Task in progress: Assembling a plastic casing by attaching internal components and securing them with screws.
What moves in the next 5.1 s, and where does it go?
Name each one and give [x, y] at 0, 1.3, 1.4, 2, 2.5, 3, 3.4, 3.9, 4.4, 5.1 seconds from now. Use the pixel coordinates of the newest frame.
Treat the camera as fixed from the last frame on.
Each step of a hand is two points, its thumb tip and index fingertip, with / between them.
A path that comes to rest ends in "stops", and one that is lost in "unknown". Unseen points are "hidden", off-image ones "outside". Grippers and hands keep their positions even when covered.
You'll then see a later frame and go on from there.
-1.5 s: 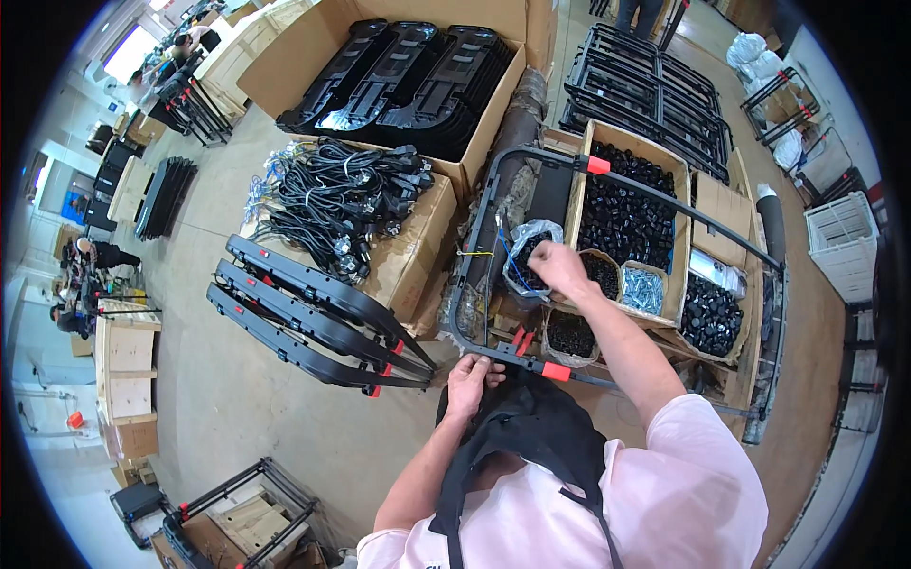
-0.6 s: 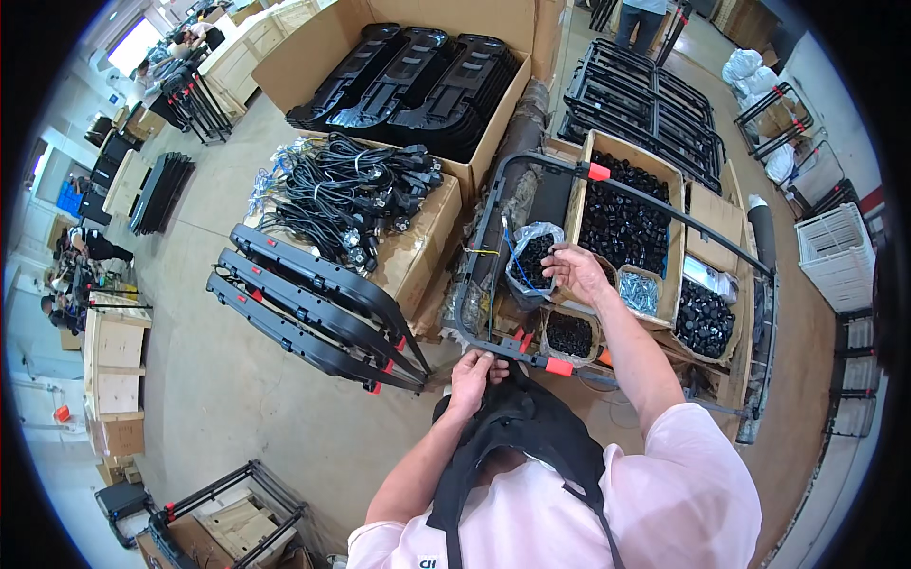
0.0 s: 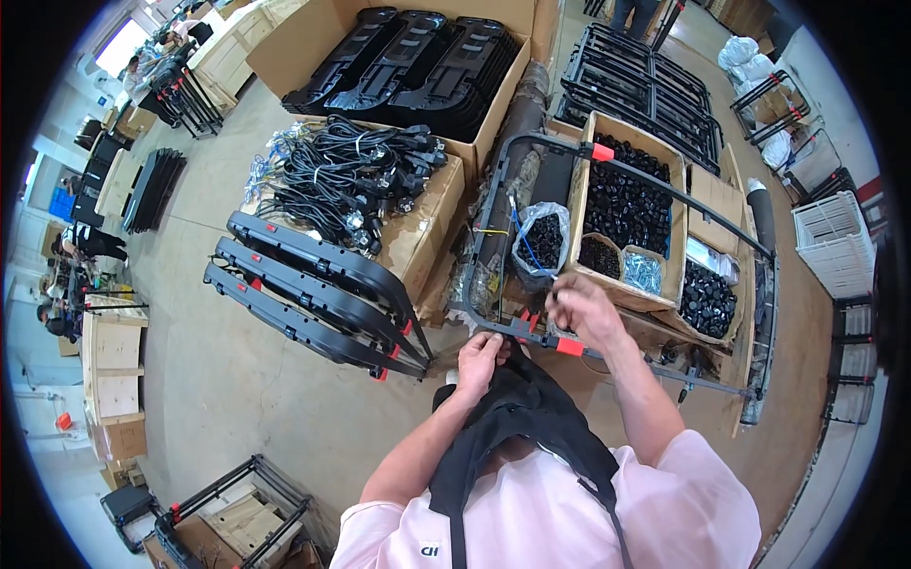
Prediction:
black power cord with colored wire ends: [498, 316] [498, 336] [499, 336] [486, 344] [483, 347] [480, 347] [479, 346] [483, 351] [491, 349] [498, 349]
small black cord clip: [549, 302] [498, 348] [499, 347] [493, 347] [488, 347] [484, 347] [482, 346] [485, 352] hidden hidden
red-handled pliers: [530, 319] [530, 319] [530, 319] hidden hidden hidden hidden hidden [527, 326] [517, 399]
left hand: [497, 335]/[503, 340] [496, 347]/[501, 354] [495, 348]/[500, 356] [490, 352]/[494, 351] [487, 353]/[494, 353] [485, 351]/[492, 354] [485, 351]/[491, 356] [482, 358]/[488, 360] [479, 363]/[481, 368] [491, 363]/[498, 368]
right hand: [562, 295]/[556, 287] [504, 344]/[497, 344] [506, 347]/[501, 345] [494, 351]/[490, 342] [493, 347]/[488, 340] [492, 351]/[484, 343] [487, 350]/[483, 343] [490, 358]/[487, 352] [511, 346]/[530, 334] [512, 404]/[518, 406]

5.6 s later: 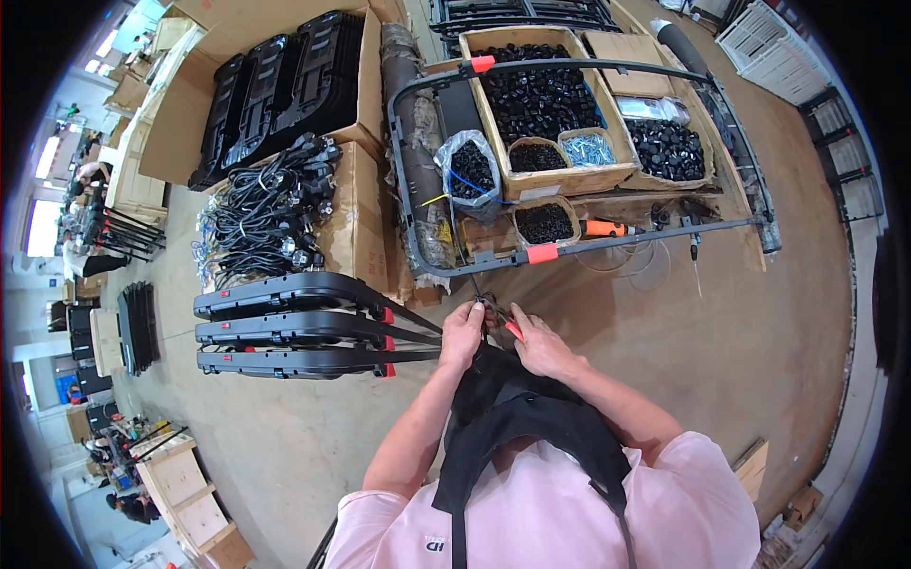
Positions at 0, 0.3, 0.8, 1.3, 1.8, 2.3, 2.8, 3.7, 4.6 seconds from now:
black power cord with colored wire ends: [475, 289] [472, 287] [466, 282] [462, 233] [464, 229] [460, 224] [459, 223] [467, 235] [469, 209]
red-handled pliers: [508, 324] [506, 325] [497, 324] [482, 318] [478, 314] [474, 314] [499, 322] [505, 254] [505, 254]
left hand: [480, 303]/[490, 307] [476, 304]/[486, 308] [469, 294]/[478, 298] [470, 242]/[455, 244] [472, 232]/[459, 241] [470, 231]/[460, 241] [468, 230]/[458, 240] [454, 216]/[446, 218] [283, 92]/[279, 103]
right hand: [520, 343]/[519, 306] [525, 344]/[515, 301] [510, 350]/[505, 299] [494, 342]/[487, 297] [482, 338]/[482, 296] [481, 335]/[487, 291] [508, 343]/[508, 320] [500, 276]/[504, 273] [550, 235]/[545, 230]

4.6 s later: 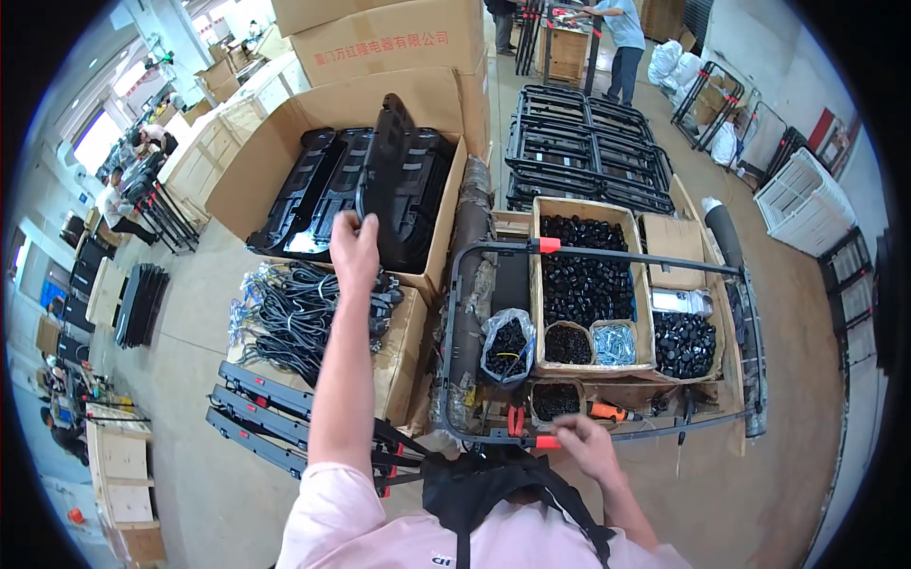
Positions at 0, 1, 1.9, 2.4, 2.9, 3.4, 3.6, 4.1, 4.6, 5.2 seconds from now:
black vented plastic cover: [384, 164] [477, 341] [465, 348] [469, 336] stops
orange pneumatic screwdriver: [608, 411] [608, 411] [608, 411] [608, 411] [608, 411] [612, 399] [626, 403] [633, 433] [623, 459] [653, 411]
handful of black screws: hidden hidden hidden hidden hidden hidden [556, 408] [554, 406] [564, 405] [544, 445]
left hand: [369, 223]/[361, 230] [460, 425]/[440, 397] [433, 435]/[421, 410] [547, 452]/[549, 443] [565, 422]/[566, 400] [558, 420]/[558, 408] [557, 411]/[558, 406] [559, 392]/[563, 394] [563, 391]/[570, 396] [556, 430]/[565, 432]
right hand: [561, 431]/[557, 422] [497, 370]/[499, 358] [484, 380]/[486, 367] [591, 473]/[587, 478] [604, 414]/[596, 418] [603, 395]/[603, 402] [623, 400]/[620, 402] [631, 436]/[623, 432] [617, 469]/[605, 465] [638, 428]/[642, 390]

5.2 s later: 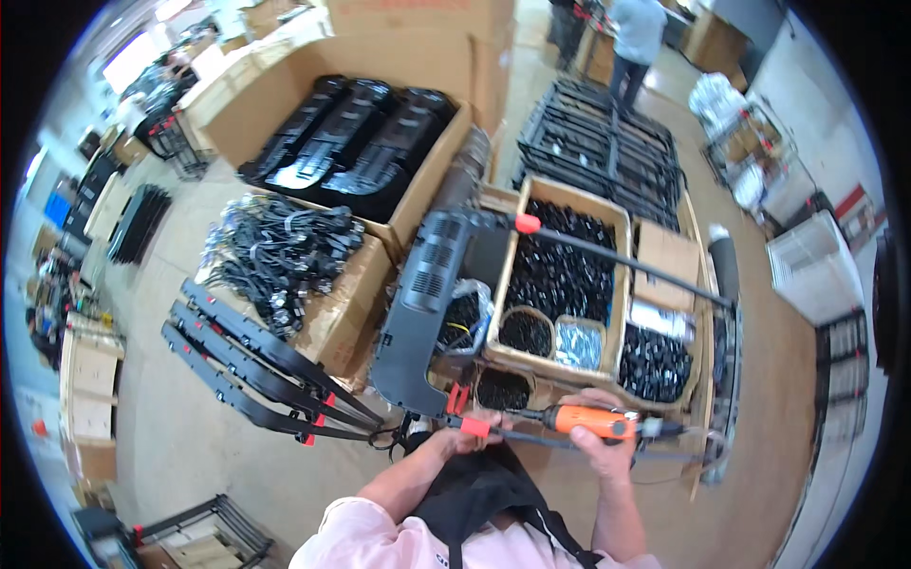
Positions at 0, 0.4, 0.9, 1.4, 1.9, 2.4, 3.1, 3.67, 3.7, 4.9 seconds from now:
orange pneumatic screwdriver: [595, 421] [623, 388] [576, 385] [532, 340] [466, 304] [456, 304] [450, 288] [425, 265] stops
handful of black screws: [484, 431] [460, 455] [458, 423] [456, 348] [436, 329] [439, 326] [439, 319] [448, 329] stops
left hand: [502, 419]/[511, 424] [466, 436]/[476, 439] [453, 400]/[469, 399] [449, 321]/[466, 326] [427, 303]/[440, 311] [431, 300]/[442, 309] [425, 296]/[442, 298] [436, 309]/[453, 311] [436, 310]/[454, 311] [437, 306]/[454, 303]
right hand: [577, 438]/[594, 398] [603, 393]/[608, 343] [561, 385]/[566, 345] [521, 346]/[539, 307] [460, 317]/[480, 281] [453, 319]/[470, 286] [449, 301]/[469, 271] [421, 282]/[435, 254] [421, 283]/[434, 255] [413, 281]/[415, 263]

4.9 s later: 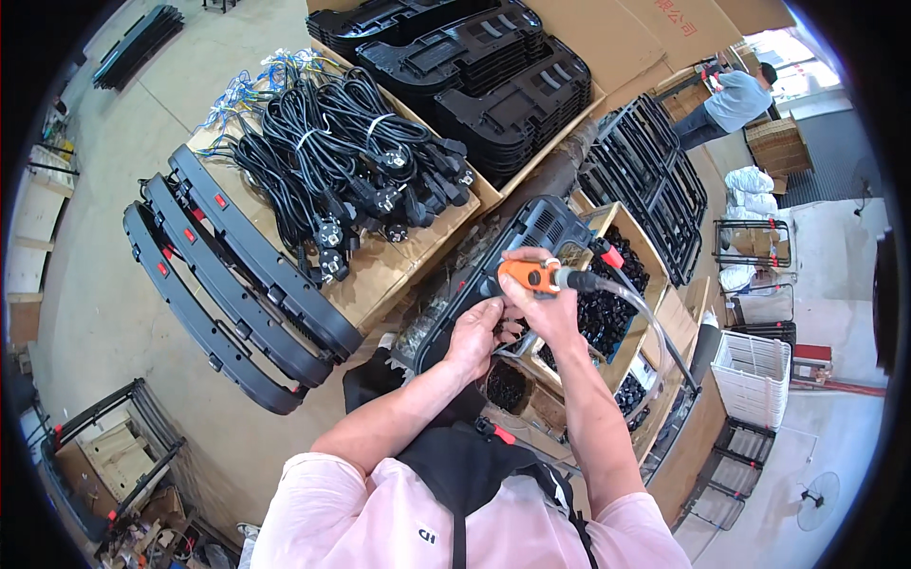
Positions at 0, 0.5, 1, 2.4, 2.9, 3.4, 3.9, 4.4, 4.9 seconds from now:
orange pneumatic screwdriver: [537, 276] [582, 394] [567, 464] [545, 470] [528, 465] [508, 463] [519, 456] [514, 467] [511, 460]
handful of black screws: [498, 329] [486, 375] [479, 437] hidden hidden [430, 402] [429, 434] [432, 426] [434, 423]
left hand: [495, 301]/[512, 303] [481, 343]/[497, 350] [475, 413]/[490, 414] [472, 384]/[484, 372] [466, 386]/[474, 379] [434, 383]/[446, 383] [439, 411]/[449, 412] [433, 398]/[450, 410] [438, 396]/[454, 404]
right hand: [503, 281]/[511, 259] [557, 395]/[576, 360] [543, 469]/[559, 438] [518, 468]/[542, 441] [501, 463]/[519, 437] [486, 457]/[496, 438] [492, 454]/[503, 430] [486, 466]/[502, 436] [482, 460]/[500, 431]

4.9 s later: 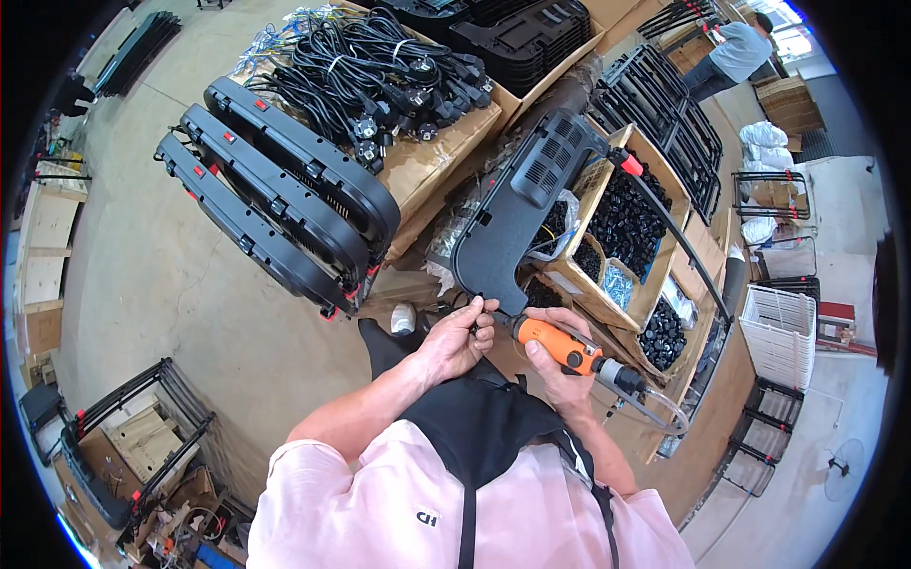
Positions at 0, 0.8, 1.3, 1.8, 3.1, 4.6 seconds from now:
orange pneumatic screwdriver: [561, 347] [541, 336] [526, 329] [553, 323] [517, 252] [682, 236]
handful of black screws: [474, 329] [478, 343] [465, 339] [456, 318] [478, 311] [593, 227]
left hand: [476, 298]/[494, 307] [485, 316]/[500, 320] [472, 317]/[486, 319] [463, 284]/[478, 298] [481, 280]/[498, 288] [595, 201]/[602, 209]
right hand: [530, 349]/[546, 314] [512, 335]/[527, 302] [498, 329]/[506, 304] [519, 322]/[542, 287] [487, 255]/[491, 230] [662, 231]/[673, 209]

